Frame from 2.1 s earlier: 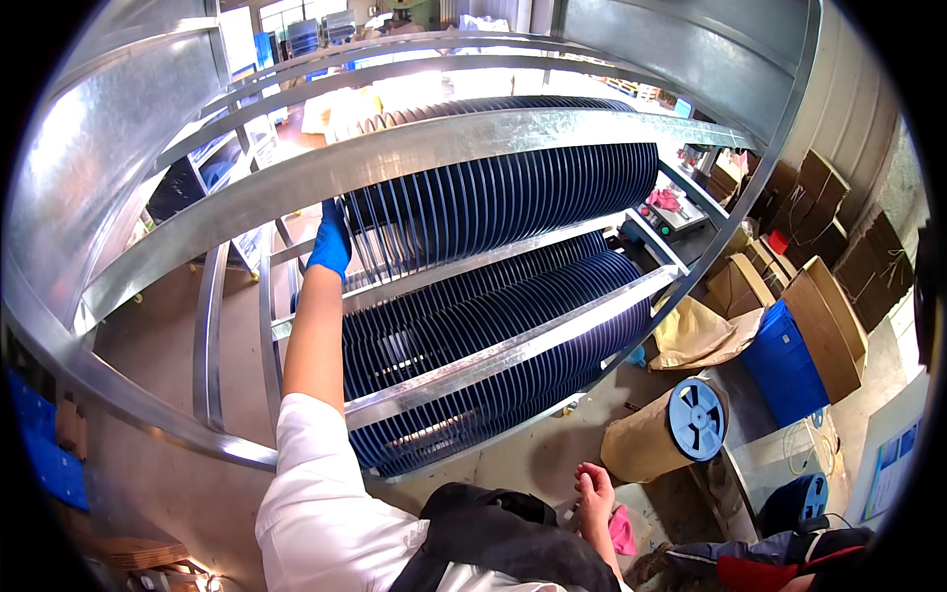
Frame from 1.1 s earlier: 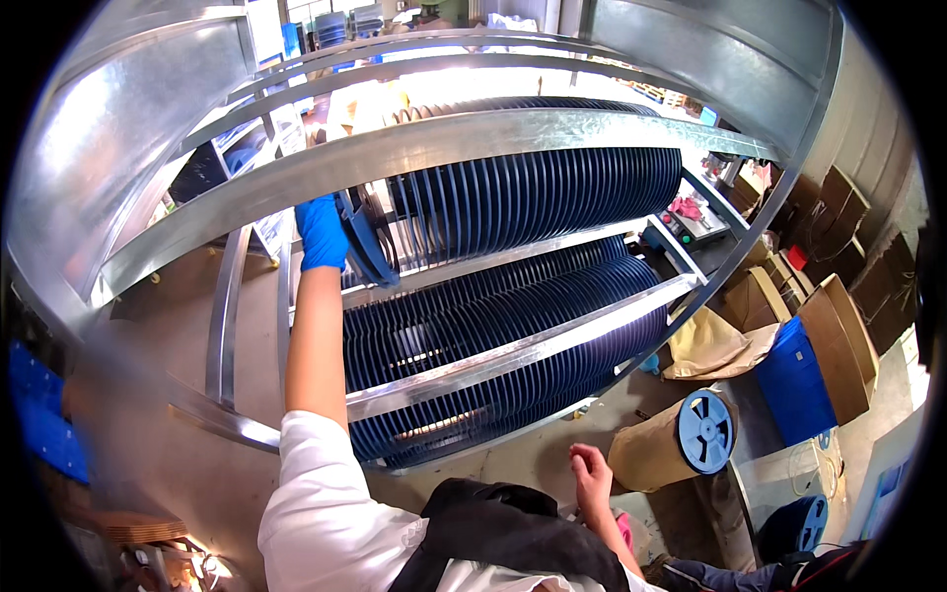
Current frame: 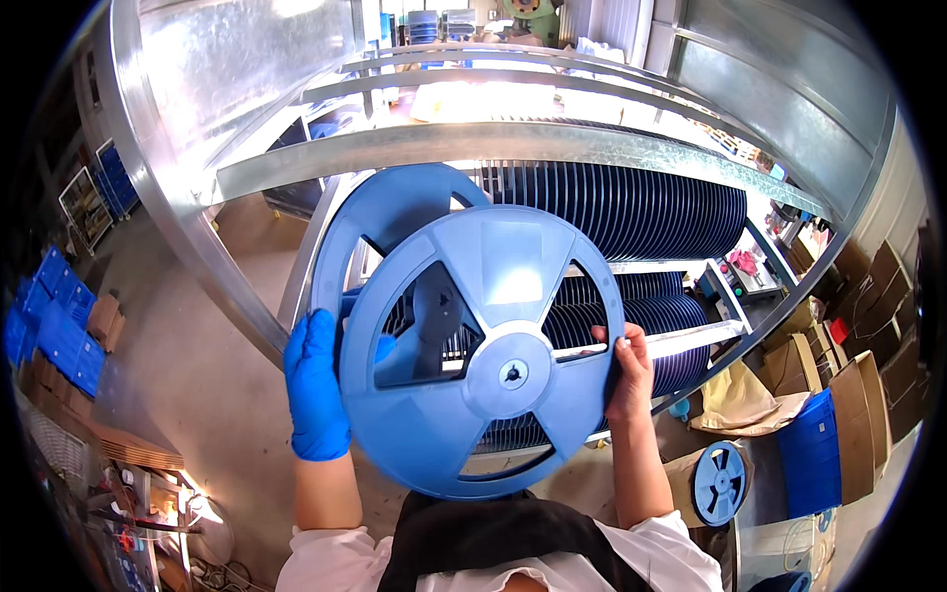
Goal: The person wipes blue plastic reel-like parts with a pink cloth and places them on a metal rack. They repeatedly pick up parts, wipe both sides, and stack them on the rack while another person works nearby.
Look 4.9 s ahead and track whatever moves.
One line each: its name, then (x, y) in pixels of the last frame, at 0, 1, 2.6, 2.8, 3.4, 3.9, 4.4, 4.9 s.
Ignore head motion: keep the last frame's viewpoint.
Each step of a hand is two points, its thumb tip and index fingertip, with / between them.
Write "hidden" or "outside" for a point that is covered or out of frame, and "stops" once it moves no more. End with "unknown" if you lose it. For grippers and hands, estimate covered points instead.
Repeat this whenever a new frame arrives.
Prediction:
blue plastic reel: (488, 355) (487, 176) (490, 196) (490, 196) (490, 196) (490, 196) (490, 196) hidden
blue plastic reel: (407, 274) (478, 182) (460, 201) (471, 196) (473, 204) (467, 206) (444, 203) hidden
left hand: (315, 313)/(338, 299) (464, 170)/(477, 165) (440, 181)/(455, 182) (452, 187)/(474, 186) (460, 187)/(482, 188) (449, 181)/(466, 184) (428, 169)/(434, 166) (531, 261)/(515, 222)
right hand: (619, 338)/(619, 328) (484, 198)/(497, 169) (555, 310)/(578, 273) (560, 323)/(581, 286) (562, 341)/(582, 305) (576, 358)/(599, 322) (582, 376)/(607, 346) (627, 500)/(663, 487)

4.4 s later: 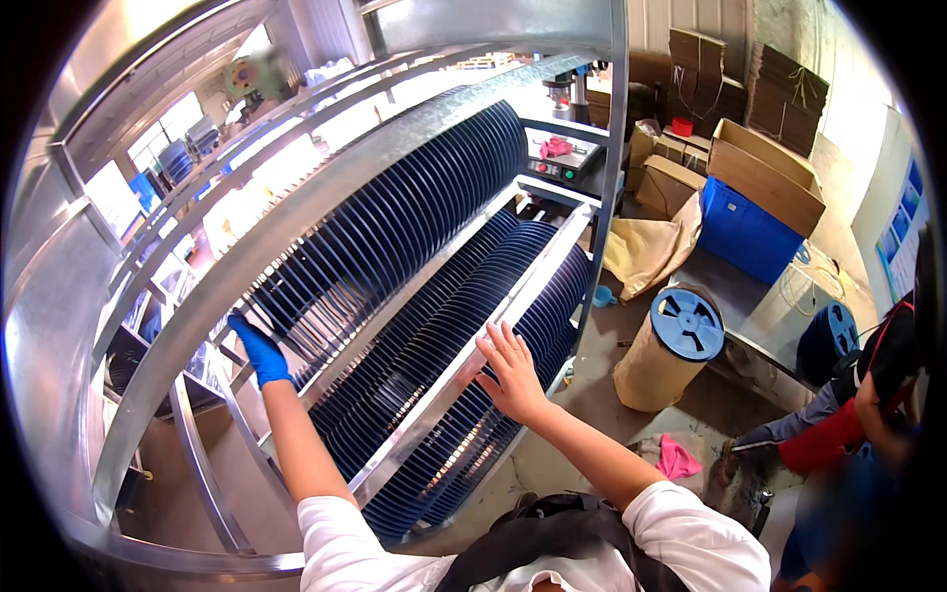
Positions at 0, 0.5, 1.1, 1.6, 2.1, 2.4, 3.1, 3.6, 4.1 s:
left hand: (233, 314)/(239, 304) (349, 342)/(313, 319) (775, 536)/(783, 525) (783, 574)/(785, 571) outside/(775, 591) outside/(771, 583) outside/(779, 584) outside/(784, 582) outside/(786, 583)
right hand: (486, 375)/(482, 337) (620, 425)/(639, 391) (749, 582)/(761, 577) outside unknown

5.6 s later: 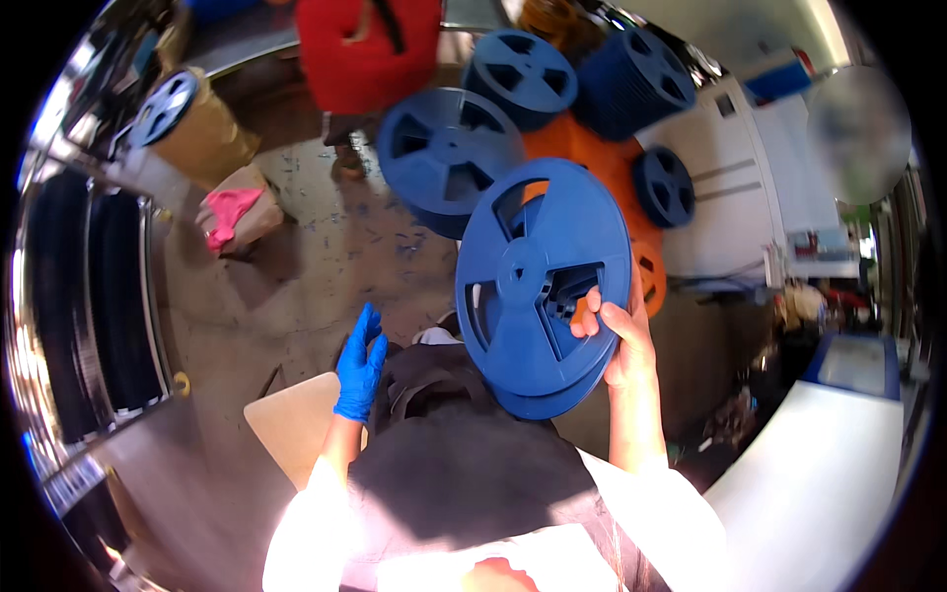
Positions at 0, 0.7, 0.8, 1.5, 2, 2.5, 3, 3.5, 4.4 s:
stack of blue plastic reels: (542, 281) (170, 310) (146, 306) (93, 260) (70, 287) (51, 292) (39, 284) (28, 291) (108, 194)
bunch of blue plastic reels: hidden hidden hidden (93, 386) (65, 410) (50, 432) (51, 390) (65, 321) (49, 295)
left hand: (379, 343)/(363, 310) (234, 319)/(202, 319) (210, 304)/(189, 312) (94, 399)/(97, 366) (68, 433)/(70, 391) (57, 456)/(51, 413) (59, 398)/(62, 378) (65, 327)/(79, 304) (45, 316)/(61, 280)
right hand: (595, 308)/(613, 248) (213, 286)/(202, 200) (169, 294)/(162, 220) (92, 192)/(102, 174) (72, 207)/(69, 231) (65, 210)/(55, 240) (48, 219)/(47, 222) (56, 308)/(57, 269) (140, 149)/(140, 156)

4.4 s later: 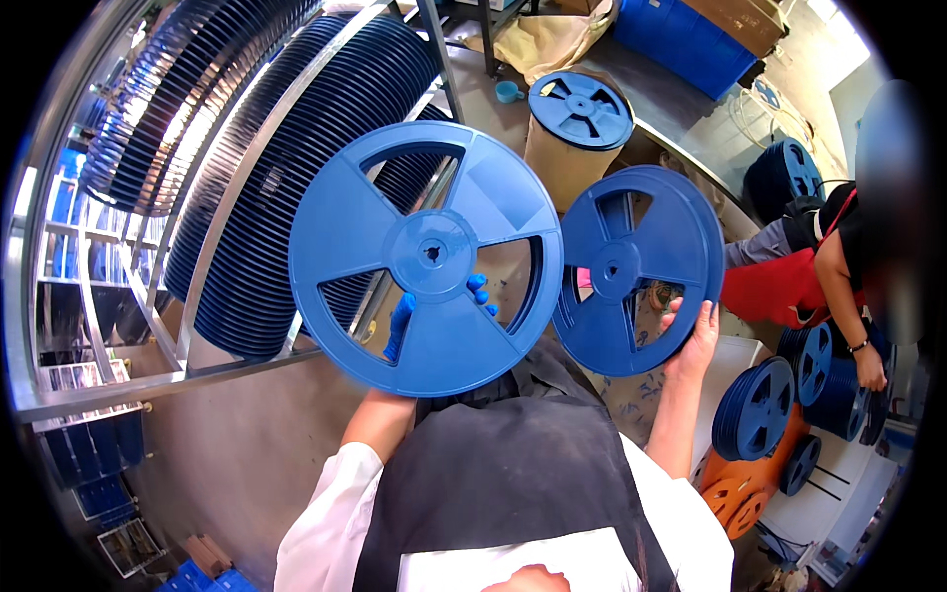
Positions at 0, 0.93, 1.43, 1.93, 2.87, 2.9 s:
stack of blue plastic reels: (633, 269) (603, 228) (563, 212) (607, 262) (628, 266) (626, 263)
bunch of blue plastic reels: (428, 259) (351, 243) (463, 231) (413, 239) (338, 243) (332, 244)
left hand: (405, 289)/(464, 260) (339, 283)/(394, 245) (446, 268)/(489, 242) (408, 286)/(472, 254) (340, 377)/(347, 358) (338, 377)/(345, 358)
right hand: (711, 299)/(696, 292) (707, 307)/(689, 292) (574, 317)/(598, 258) (664, 311)/(653, 279) (714, 352)/(696, 337) (713, 349)/(695, 334)

